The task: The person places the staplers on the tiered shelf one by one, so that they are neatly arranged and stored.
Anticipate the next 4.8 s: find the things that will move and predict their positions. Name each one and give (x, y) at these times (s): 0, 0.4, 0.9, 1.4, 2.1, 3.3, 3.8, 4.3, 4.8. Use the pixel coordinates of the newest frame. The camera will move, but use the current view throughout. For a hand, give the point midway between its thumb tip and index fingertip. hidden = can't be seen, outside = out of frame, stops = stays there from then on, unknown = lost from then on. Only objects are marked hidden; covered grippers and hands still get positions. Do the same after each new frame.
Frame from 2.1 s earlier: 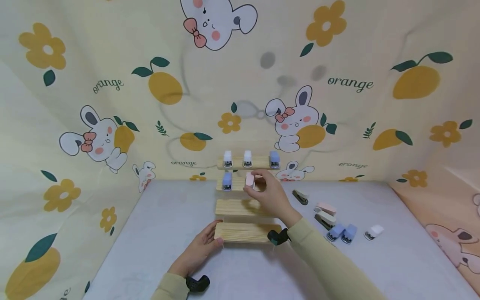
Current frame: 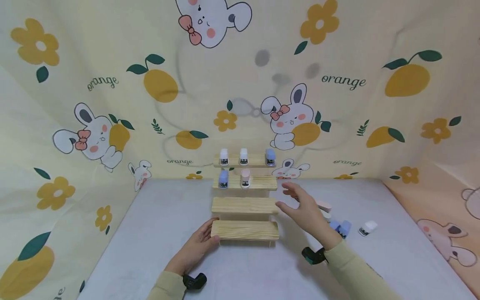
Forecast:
blue mini stapler: (343, 229) (343, 229) (343, 229) (344, 228) (344, 228) (298, 194) (273, 183) (267, 178) (267, 179)
right hand: (284, 194) (326, 209) (347, 223) (348, 227) (348, 225) (302, 193) (278, 183) (272, 178) (272, 179)

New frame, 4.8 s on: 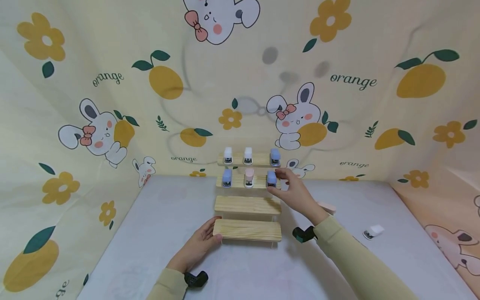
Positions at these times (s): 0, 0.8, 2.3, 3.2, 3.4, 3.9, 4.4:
right hand: (276, 179) (292, 188) (374, 219) (382, 229) stops

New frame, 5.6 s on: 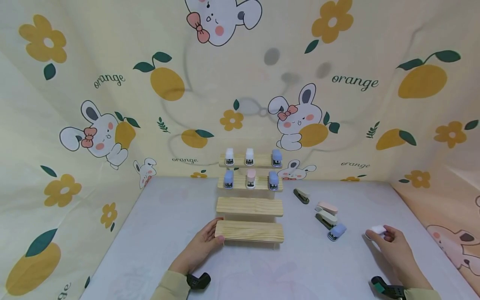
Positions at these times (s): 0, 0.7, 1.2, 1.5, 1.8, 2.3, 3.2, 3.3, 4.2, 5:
white mini stapler: (377, 231) (377, 232) (368, 220) (330, 218) (298, 217) (264, 208) (232, 202) stops
right hand: (383, 229) (382, 230) (370, 218) (333, 216) (300, 217) (265, 208) (234, 201) (233, 201) (233, 201) (280, 210)

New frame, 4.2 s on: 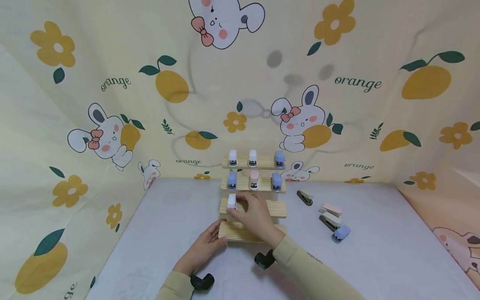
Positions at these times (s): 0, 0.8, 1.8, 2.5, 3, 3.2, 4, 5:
blue mini stapler: (341, 234) (341, 234) (341, 234) (343, 232) (342, 234) (343, 234) (349, 232) (300, 219)
right hand: (236, 202) (283, 211) (344, 220) (347, 229) (346, 232) (345, 232) (351, 229) (301, 217)

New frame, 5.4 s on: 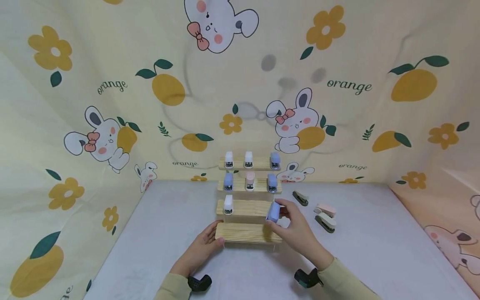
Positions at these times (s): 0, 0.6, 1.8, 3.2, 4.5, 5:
blue mini stapler: (274, 212) (255, 207) (249, 205) stops
right hand: (276, 211) (258, 206) (254, 206) (308, 212) (321, 219) (323, 220)

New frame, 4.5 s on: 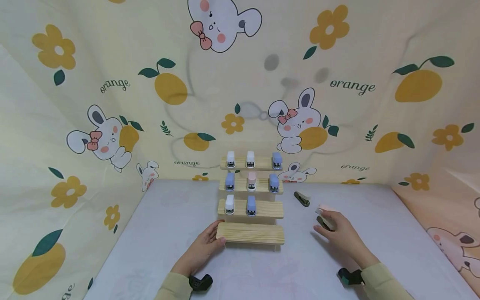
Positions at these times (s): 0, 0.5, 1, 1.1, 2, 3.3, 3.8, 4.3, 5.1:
cream and green mini stapler: (326, 223) (325, 223) (325, 225) (325, 224) (312, 220) (273, 207) stops
right hand: (322, 219) (324, 221) (326, 222) (326, 222) (314, 217) (275, 206) (277, 205) (278, 205) (306, 207)

